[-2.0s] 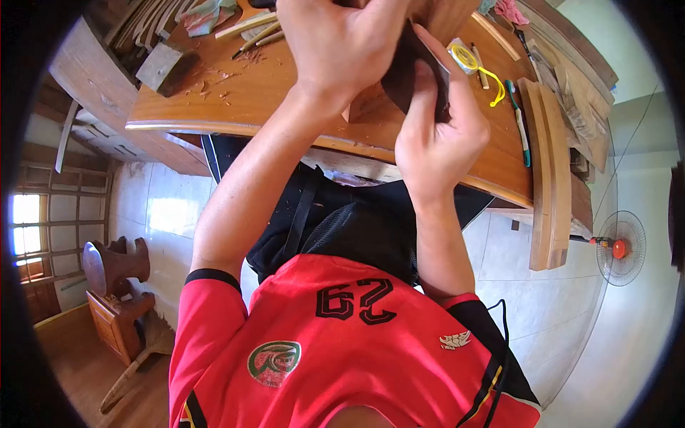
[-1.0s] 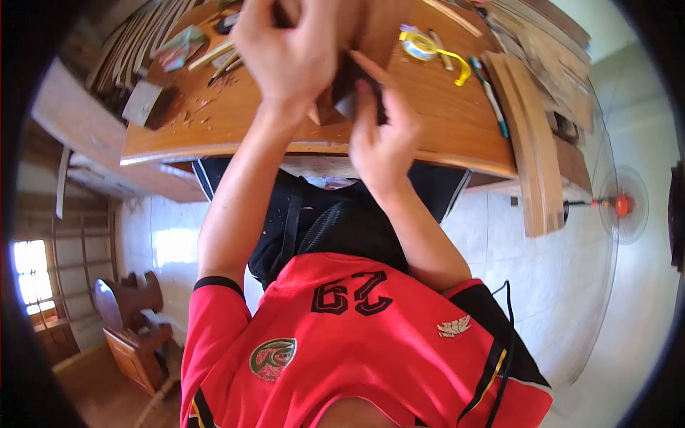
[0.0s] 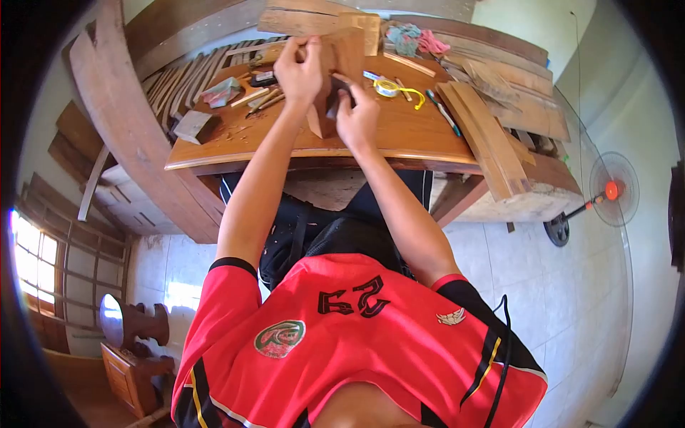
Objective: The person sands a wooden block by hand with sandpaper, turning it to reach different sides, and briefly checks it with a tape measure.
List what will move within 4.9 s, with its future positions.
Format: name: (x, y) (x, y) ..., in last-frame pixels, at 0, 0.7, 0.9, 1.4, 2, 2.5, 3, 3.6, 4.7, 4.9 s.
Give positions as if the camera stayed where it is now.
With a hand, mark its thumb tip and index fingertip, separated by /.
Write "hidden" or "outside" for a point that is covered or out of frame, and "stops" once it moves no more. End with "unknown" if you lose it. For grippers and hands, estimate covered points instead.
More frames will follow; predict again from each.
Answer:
carved wooden block: (335, 70) (332, 78) (335, 80) (332, 73) (331, 67) (330, 69) (332, 70) (333, 77) (322, 87) (326, 87)
dark sandpaper sheet: (338, 94) (373, 118) (381, 124) (385, 121) (385, 121) (385, 121) (385, 121) (385, 121) (337, 78) (348, 74)
left hand: (315, 37)/(312, 37) (311, 39)/(311, 42) (312, 38)/(312, 42) (314, 38)/(315, 36) (314, 40)/(315, 37) (316, 40)/(318, 39) (315, 41)/(316, 39) (314, 39)/(316, 39) (323, 41)/(314, 39) (329, 46)/(316, 39)
right hand: (342, 92)/(336, 76) (390, 105)/(388, 95) (378, 127)/(381, 114) (446, 177)/(448, 173) (453, 155)/(457, 152) (454, 156)/(460, 152) (453, 156)/(460, 150) (430, 205)/(427, 201) (335, 83)/(337, 66) (347, 78)/(346, 61)

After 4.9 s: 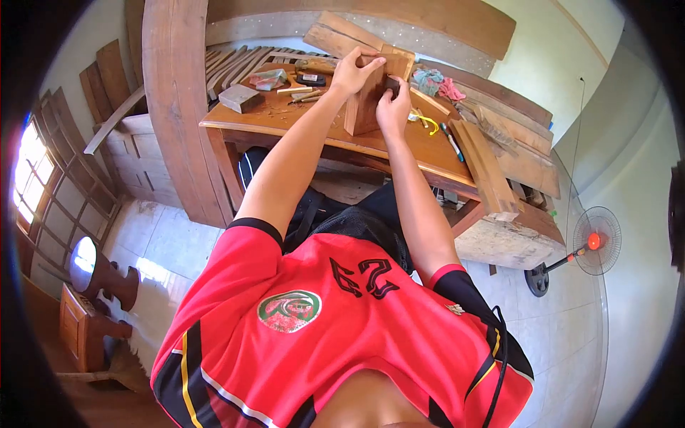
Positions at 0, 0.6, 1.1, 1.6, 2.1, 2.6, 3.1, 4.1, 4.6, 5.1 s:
dark sandpaper sheet: (392, 86) (388, 86) (391, 86) (386, 88) (382, 99) (384, 94) (382, 100) (379, 104) (376, 111) (385, 95)
right hand: (389, 89)/(392, 76) (386, 90)/(390, 76) (390, 88)/(392, 76) (386, 91)/(388, 85) (390, 96)/(387, 86) (393, 93)/(389, 81) (393, 94)/(387, 84) (388, 98)/(387, 91) (387, 108)/(387, 102) (393, 90)/(391, 81)

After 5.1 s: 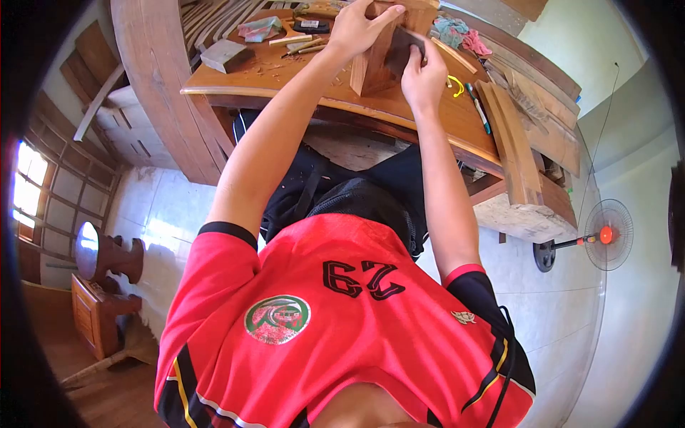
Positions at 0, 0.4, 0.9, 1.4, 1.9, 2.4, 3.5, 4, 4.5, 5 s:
dark sandpaper sheet: (404, 51) (403, 48) (406, 44) (396, 62) (396, 63) (397, 58) (403, 45) (398, 57) (399, 58) (396, 65)
right hand: (414, 46)/(412, 34) (414, 42)/(411, 29) (415, 40)/(409, 29) (407, 56)/(402, 41) (400, 58)/(402, 49) (405, 52)/(400, 39) (409, 42)/(404, 26) (403, 54)/(404, 47) (402, 55)/(401, 46) (401, 60)/(403, 57)

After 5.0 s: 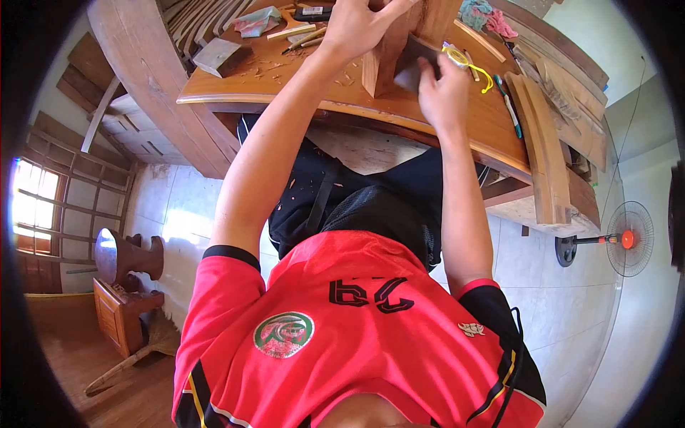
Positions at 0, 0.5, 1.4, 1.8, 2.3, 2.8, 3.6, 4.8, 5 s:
carved wooden block: (394, 45) (390, 55) (421, 45) (415, 40) (412, 39) (416, 28) (415, 30) (395, 28) (399, 26)
dark sandpaper sheet: (414, 63) (417, 56) (463, 84) (464, 91) (463, 100) (458, 103) (454, 104) (405, 28) (404, 34)
left hand: outside outside (409, 31)/outside (393, 26)/outside (382, 39)/outside (387, 19)/outside (391, 23)/outside outside outside
right hand: (420, 58)/(422, 52) (424, 50)/(421, 37) (470, 82)/(473, 65) (470, 89)/(474, 76) (468, 99)/(472, 87) (464, 101)/(467, 92) (460, 102)/(465, 91) (415, 27)/(410, 17) (414, 28)/(410, 16)

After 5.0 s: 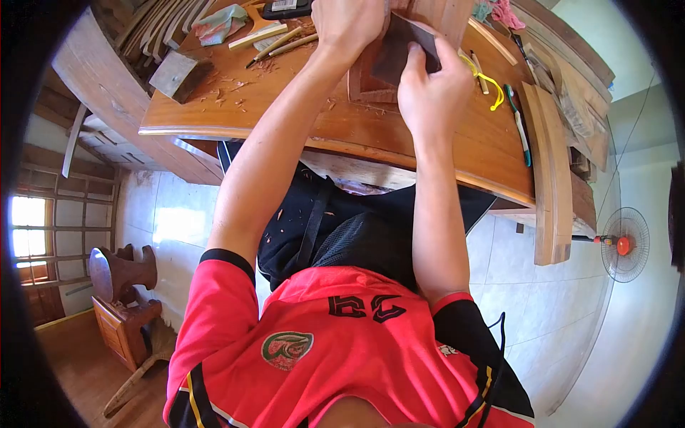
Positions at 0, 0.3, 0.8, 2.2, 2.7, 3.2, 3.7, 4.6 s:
carved wooden block: (396, 34) (394, 35) (385, 65) (380, 62) (411, 34) (408, 43) (406, 51) (387, 64)
dark sandpaper sheet: (404, 50) (404, 50) (410, 44) (407, 55) (405, 67) (394, 80) (390, 87) (423, 45)
right hand: (419, 42)/(414, 24) (422, 44)/(417, 26) (424, 41)/(417, 22) (423, 41)/(416, 22) (417, 61)/(410, 43) (408, 74)/(398, 56) (397, 74)/(397, 58) (439, 36)/(431, 18)

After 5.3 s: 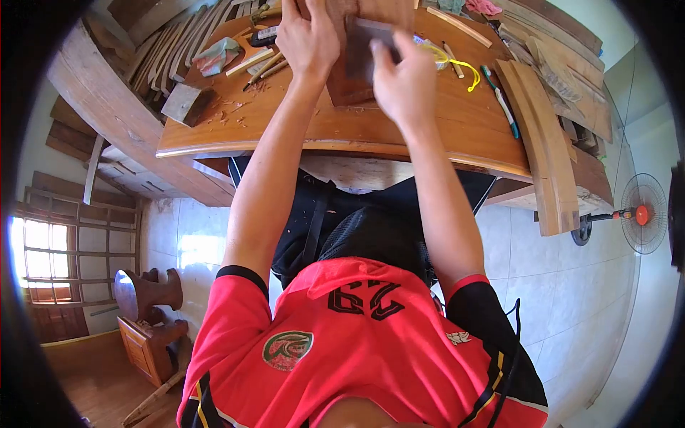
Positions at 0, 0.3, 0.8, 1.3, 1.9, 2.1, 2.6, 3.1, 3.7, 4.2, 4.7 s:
carved wooden block: (362, 32) (365, 38) (344, 37) (335, 47) (334, 46) (325, 49) (321, 60) (324, 67) stops
dark sandpaper sheet: (370, 48) (357, 84) (343, 116) (322, 131) (335, 109) (355, 77) (335, 51) (347, 41) (343, 56) (339, 53) (349, 41)
left hand: outside outside outside (239, 21)/(255, 10) (235, 24)/(241, 16) (243, 18)/(234, 22) (253, 11)/(236, 22) (252, 13)/(241, 24) (264, 8)/(247, 18) (254, 12)/(236, 28) (255, 11)/(246, 25)
right hand: (374, 44)/(376, 38) (361, 75)/(359, 66) (343, 118)/(335, 50) (320, 130)/(314, 66) (336, 105)/(337, 84) (354, 75)/(361, 63) (341, 39)/(329, 20) (328, 55)/(337, 57) (342, 56)/(343, 46) (334, 53)/(338, 56) (334, 40)/(336, 39)

